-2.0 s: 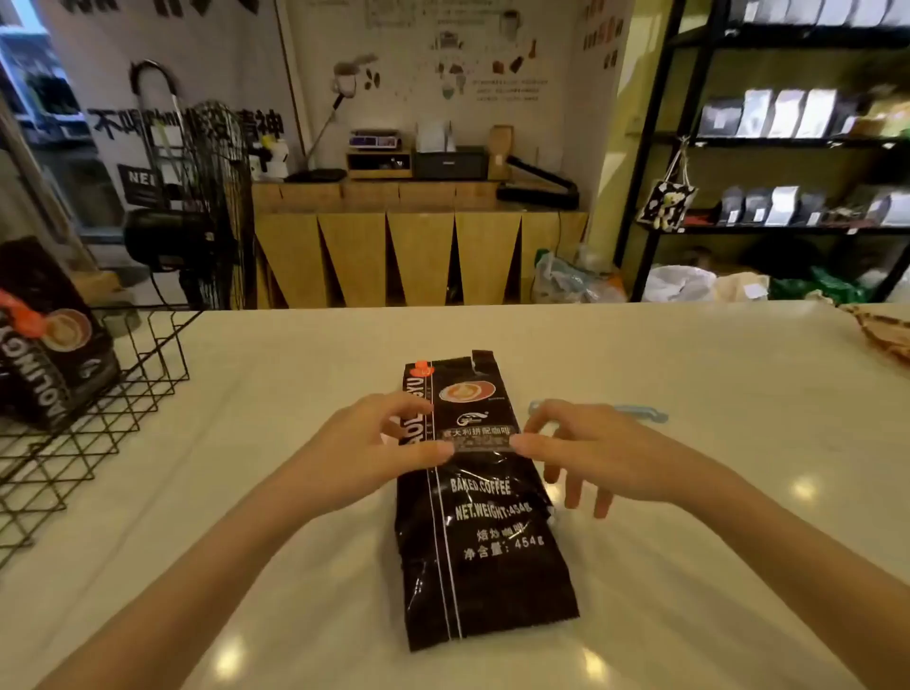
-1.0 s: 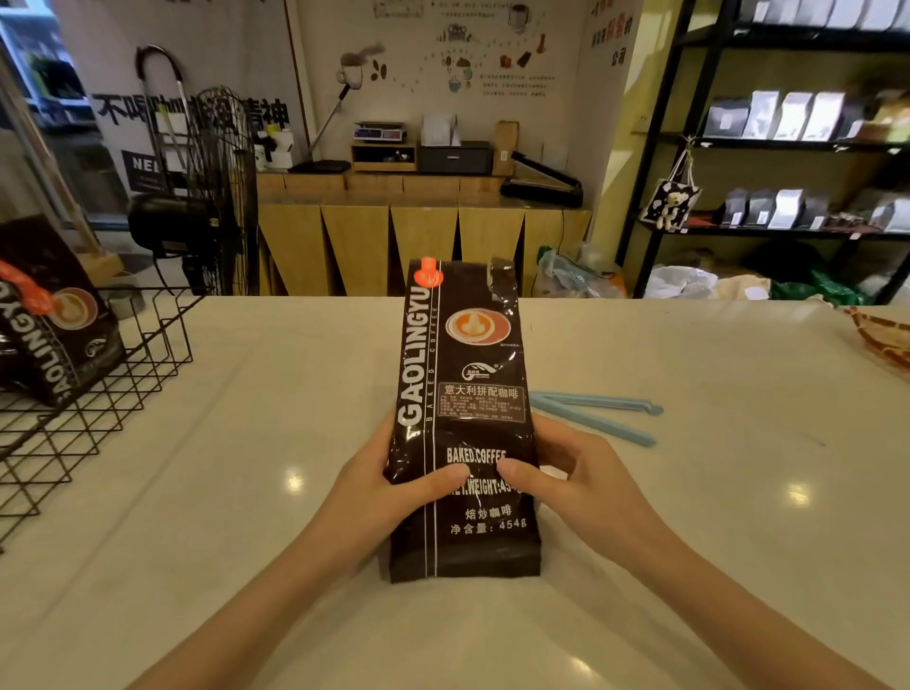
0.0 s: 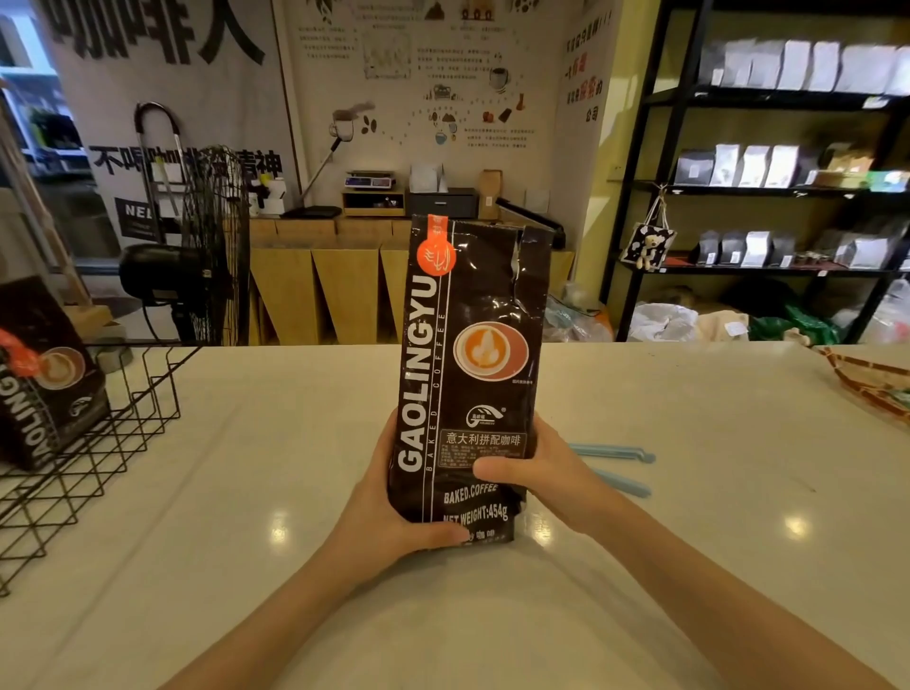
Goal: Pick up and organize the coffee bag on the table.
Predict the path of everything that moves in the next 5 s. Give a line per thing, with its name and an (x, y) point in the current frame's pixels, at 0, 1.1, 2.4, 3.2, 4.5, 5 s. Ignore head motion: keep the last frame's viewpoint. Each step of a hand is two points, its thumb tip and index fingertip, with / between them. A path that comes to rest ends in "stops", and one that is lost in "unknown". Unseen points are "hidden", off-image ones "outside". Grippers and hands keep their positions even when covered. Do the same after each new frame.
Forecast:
dark brown coffee bag: (468, 384) (445, 386) (395, 383) (399, 384) (428, 382) (432, 372)
left hand: (469, 539)/(423, 413) (425, 417)/(427, 402) (351, 378)/(391, 384) (362, 377)/(395, 384) (386, 381)/(407, 383) (395, 372)/(396, 341)
right hand: (466, 474)/(472, 408) (507, 530)/(506, 457) (460, 487)/(462, 453) (465, 496)/(465, 478) (473, 414)/(474, 380) (471, 381)/(469, 343)

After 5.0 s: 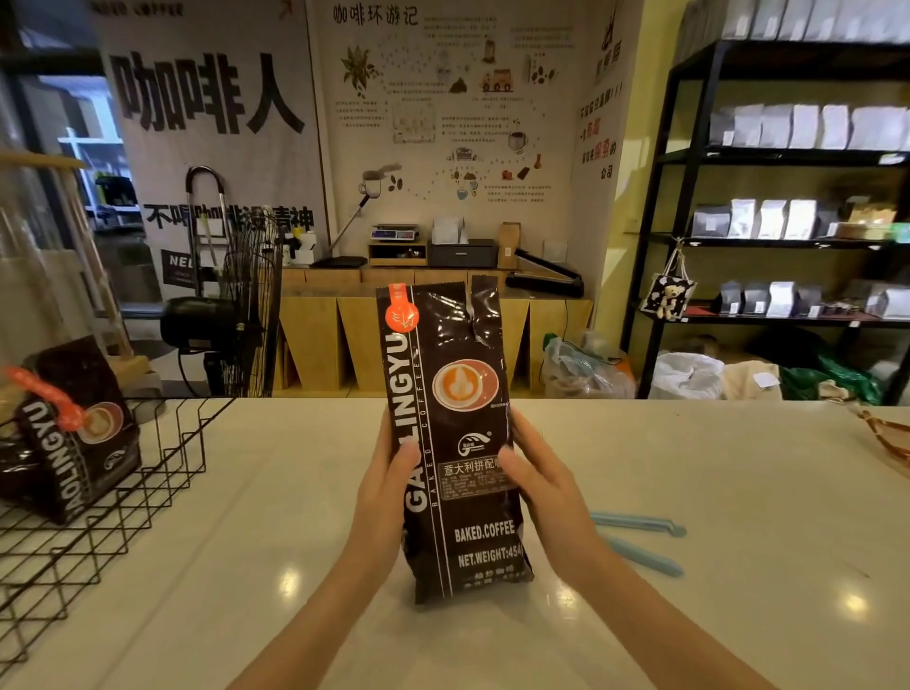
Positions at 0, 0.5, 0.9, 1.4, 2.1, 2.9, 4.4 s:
dark brown coffee bag: (455, 441) (460, 444) (471, 452) (476, 452) (477, 456) (480, 459) (478, 473)
left hand: (419, 441)/(420, 406) (423, 421)/(406, 387) (423, 385)/(420, 377) (424, 380)/(432, 375) (446, 366)/(431, 360) (442, 314)/(457, 294) (459, 346)/(465, 346)
right hand: (494, 454)/(492, 412) (495, 433)/(486, 412) (516, 403)/(497, 394) (525, 394)/(516, 380) (520, 381)/(544, 345) (546, 308)/(547, 281) (516, 362)/(506, 358)

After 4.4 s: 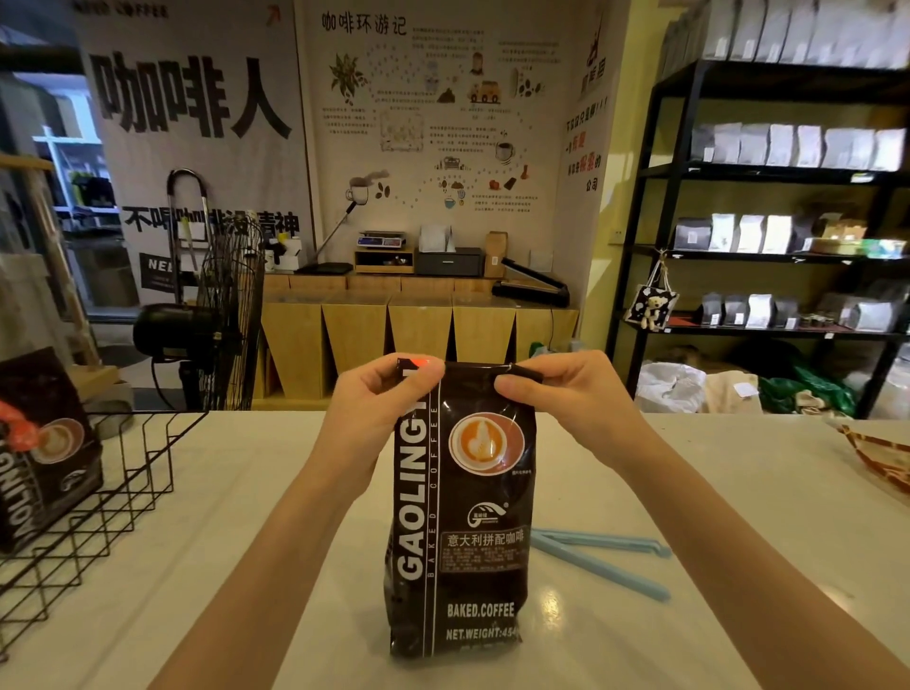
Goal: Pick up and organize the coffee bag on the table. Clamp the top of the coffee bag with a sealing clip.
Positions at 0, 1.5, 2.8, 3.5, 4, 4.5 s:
dark brown coffee bag: (461, 501) (469, 505) (469, 511) (471, 517) (470, 523) (471, 524)
light blue sealing clip: (599, 553) (596, 550) (473, 375) (484, 382) (493, 380) (492, 378)
left hand: (441, 366)/(448, 366) (458, 369)/(454, 364) (465, 377)/(457, 356) (429, 338)/(443, 314) (430, 349)/(437, 357) (420, 355)/(431, 356)
right hand: (501, 383)/(490, 378) (614, 526)/(604, 515) (512, 356)/(496, 346) (507, 376)/(486, 359) (510, 382)/(508, 370) (522, 393)/(525, 373)

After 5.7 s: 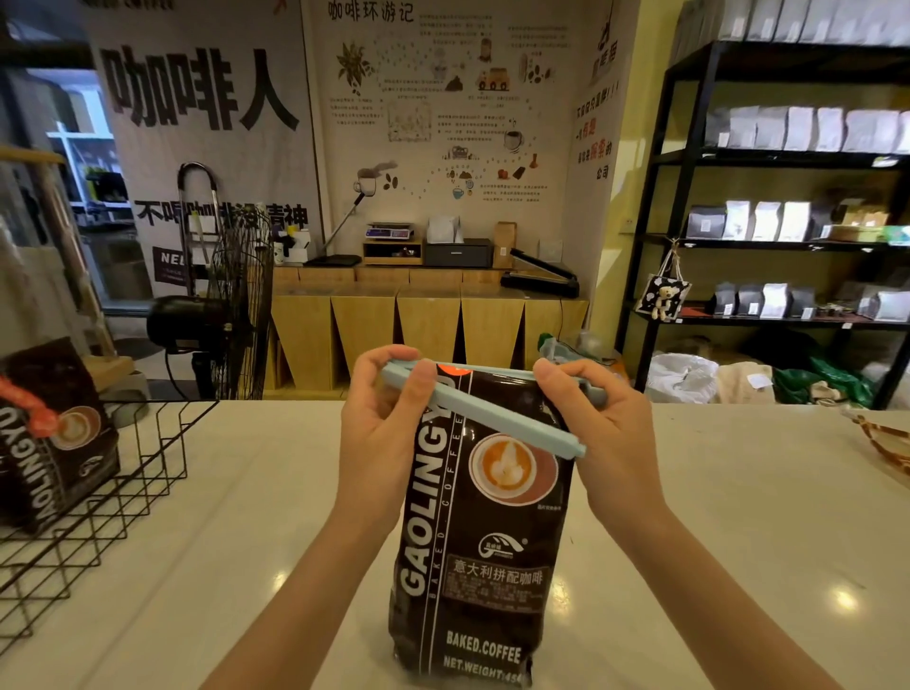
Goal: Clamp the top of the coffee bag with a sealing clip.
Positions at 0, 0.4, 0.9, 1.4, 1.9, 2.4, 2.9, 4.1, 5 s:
light blue sealing clip: (491, 397) (493, 407) (485, 402) (506, 409) (497, 410) (501, 414) (498, 407) stops
left hand: (430, 371)/(426, 355) (454, 378)/(433, 365) (449, 368)/(424, 359) (588, 387)/(598, 381) (572, 382)/(581, 379) (580, 401)/(584, 392) (569, 409)/(591, 380) (577, 401)/(587, 381) (583, 406)/(596, 389)
right hand: (543, 370)/(531, 391) (602, 363)/(563, 422) (559, 430)/(558, 387) (555, 433)/(552, 375) (562, 430)/(561, 382) (580, 429)/(573, 389) (576, 417)/(570, 358) (576, 416)/(558, 386) (566, 417)/(597, 441)

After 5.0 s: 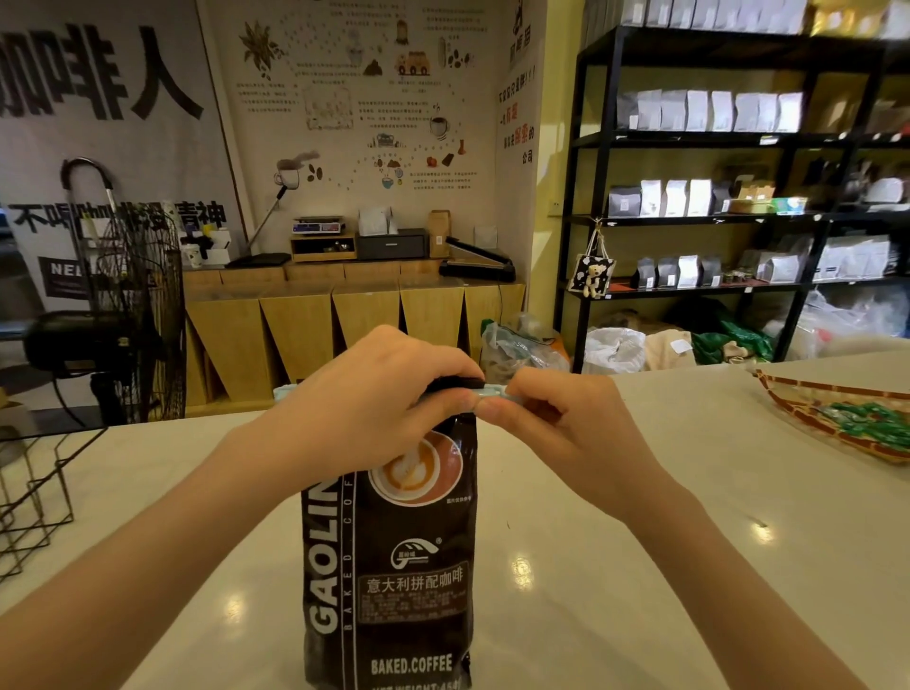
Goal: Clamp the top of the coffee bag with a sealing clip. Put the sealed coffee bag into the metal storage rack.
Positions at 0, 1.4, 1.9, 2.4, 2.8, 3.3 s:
dark brown coffee bag: (390, 538) (372, 515) outside outside outside outside
light blue sealing clip: (398, 397) (373, 376) outside outside outside outside
left hand: (486, 392)/(503, 372) (371, 645)/(342, 490) outside outside outside outside
right hand: (471, 405)/(505, 426) (401, 618)/(393, 497) (35, 402)/(57, 370) outside outside outside

